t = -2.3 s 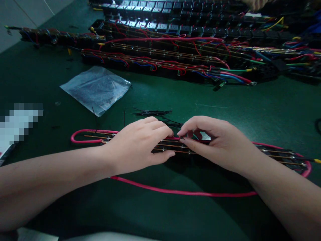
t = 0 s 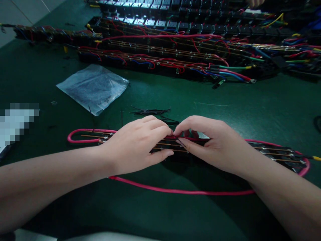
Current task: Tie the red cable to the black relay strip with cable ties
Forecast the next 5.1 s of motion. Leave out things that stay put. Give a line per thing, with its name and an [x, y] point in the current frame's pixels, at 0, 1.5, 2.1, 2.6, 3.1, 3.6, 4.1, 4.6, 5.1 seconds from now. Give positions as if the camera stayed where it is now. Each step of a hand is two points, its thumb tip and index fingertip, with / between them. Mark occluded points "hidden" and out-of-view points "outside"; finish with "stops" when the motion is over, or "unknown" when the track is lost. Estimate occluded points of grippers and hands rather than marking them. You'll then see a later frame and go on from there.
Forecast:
right hand: [181, 138]/[175, 137] [179, 141]/[178, 140] [182, 135]/[178, 138] [180, 136]/[182, 139] [181, 133]/[180, 137] [183, 132]/[181, 137] [184, 131]/[182, 135] [186, 128]/[184, 131] [187, 128]/[186, 130]

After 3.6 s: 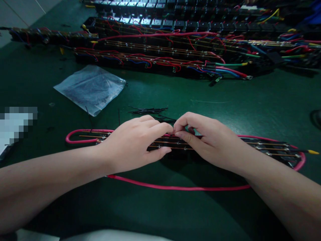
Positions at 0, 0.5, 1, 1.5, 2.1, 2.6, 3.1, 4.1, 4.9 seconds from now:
black cable tie: [174, 132] [175, 131] [175, 131] [176, 131] [167, 133] [165, 134] [166, 134] [167, 131] [168, 134]
left hand: [167, 146]/[169, 136] [167, 146]/[169, 135] [166, 146]/[169, 134] [166, 145]/[168, 134] [162, 134]/[164, 134] [161, 130]/[163, 132] [159, 128]/[161, 132] [158, 131]/[168, 130] [156, 132]/[166, 134]
right hand: [179, 130]/[177, 134] [180, 129]/[178, 132] [182, 125]/[180, 128] [183, 126]/[182, 127] [180, 133]/[176, 133] [181, 132]/[172, 137] [182, 134]/[170, 138] [180, 134]/[168, 137] [181, 133]/[171, 137]

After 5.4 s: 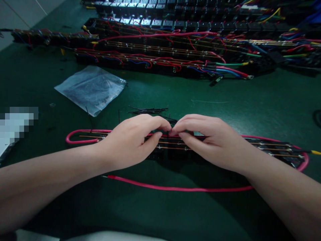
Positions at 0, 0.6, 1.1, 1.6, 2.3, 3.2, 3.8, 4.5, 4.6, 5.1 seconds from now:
left hand: [158, 133]/[169, 132] [162, 138]/[169, 132] [170, 150]/[168, 133] [168, 150]/[166, 134] [167, 148]/[166, 134] [167, 147]/[165, 135] [167, 146]/[165, 134] [168, 148]/[163, 135] [169, 151]/[163, 135] [166, 144]/[162, 136]

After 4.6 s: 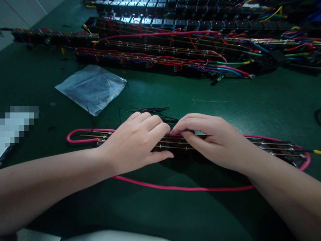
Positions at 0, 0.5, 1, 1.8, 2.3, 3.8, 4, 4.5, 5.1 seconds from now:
left hand: [170, 150]/[164, 135] [167, 143]/[163, 136] [160, 138]/[157, 142] [170, 151]/[158, 139] [168, 149]/[166, 136] [167, 149]/[164, 137] stops
right hand: [184, 130]/[174, 136] [184, 130]/[174, 136] [181, 141]/[170, 141] [178, 153]/[174, 142] [178, 153]/[177, 144] [185, 126]/[174, 127] [186, 126]/[174, 127] [186, 125]/[174, 126] [191, 121]/[179, 123]

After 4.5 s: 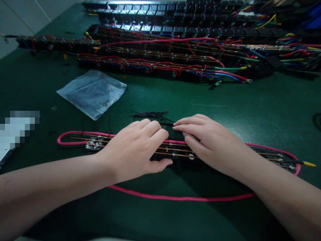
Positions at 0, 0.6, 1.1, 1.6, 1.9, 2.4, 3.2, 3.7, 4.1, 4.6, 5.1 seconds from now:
black cable tie: hidden [175, 125] [181, 127] [180, 127] [183, 125] [188, 133] [181, 130] [185, 130] stops
left hand: [166, 154]/[162, 141] [168, 155]/[162, 141] [168, 156]/[162, 141] [167, 155]/[160, 142] [167, 156]/[160, 142] [167, 155]/[159, 143] [167, 155]/[159, 143] [166, 154]/[157, 143] [163, 152]/[157, 140] [167, 154]/[168, 137] [168, 154]/[167, 140]
right hand: [184, 130]/[173, 130] [190, 126]/[178, 127] [188, 128]/[184, 129] [185, 129]/[182, 131] [186, 124]/[184, 127] [195, 128]/[184, 132] [183, 128]/[175, 129] [184, 124]/[181, 116] [179, 134]/[181, 131] [181, 131]/[182, 134] [183, 127]/[183, 130]

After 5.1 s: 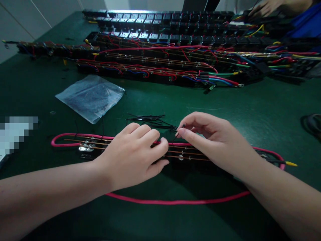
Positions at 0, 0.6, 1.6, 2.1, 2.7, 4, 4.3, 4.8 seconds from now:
black cable tie: [179, 133] [180, 134] [183, 129] [185, 128] [181, 135] [173, 153] [171, 154] [171, 156]
right hand: [178, 130]/[178, 133] [177, 131]/[179, 136] [181, 125]/[182, 128] [184, 123]/[185, 126] [176, 134]/[179, 135] [173, 154]/[174, 158] [175, 153]/[173, 157] [176, 153]/[176, 160]

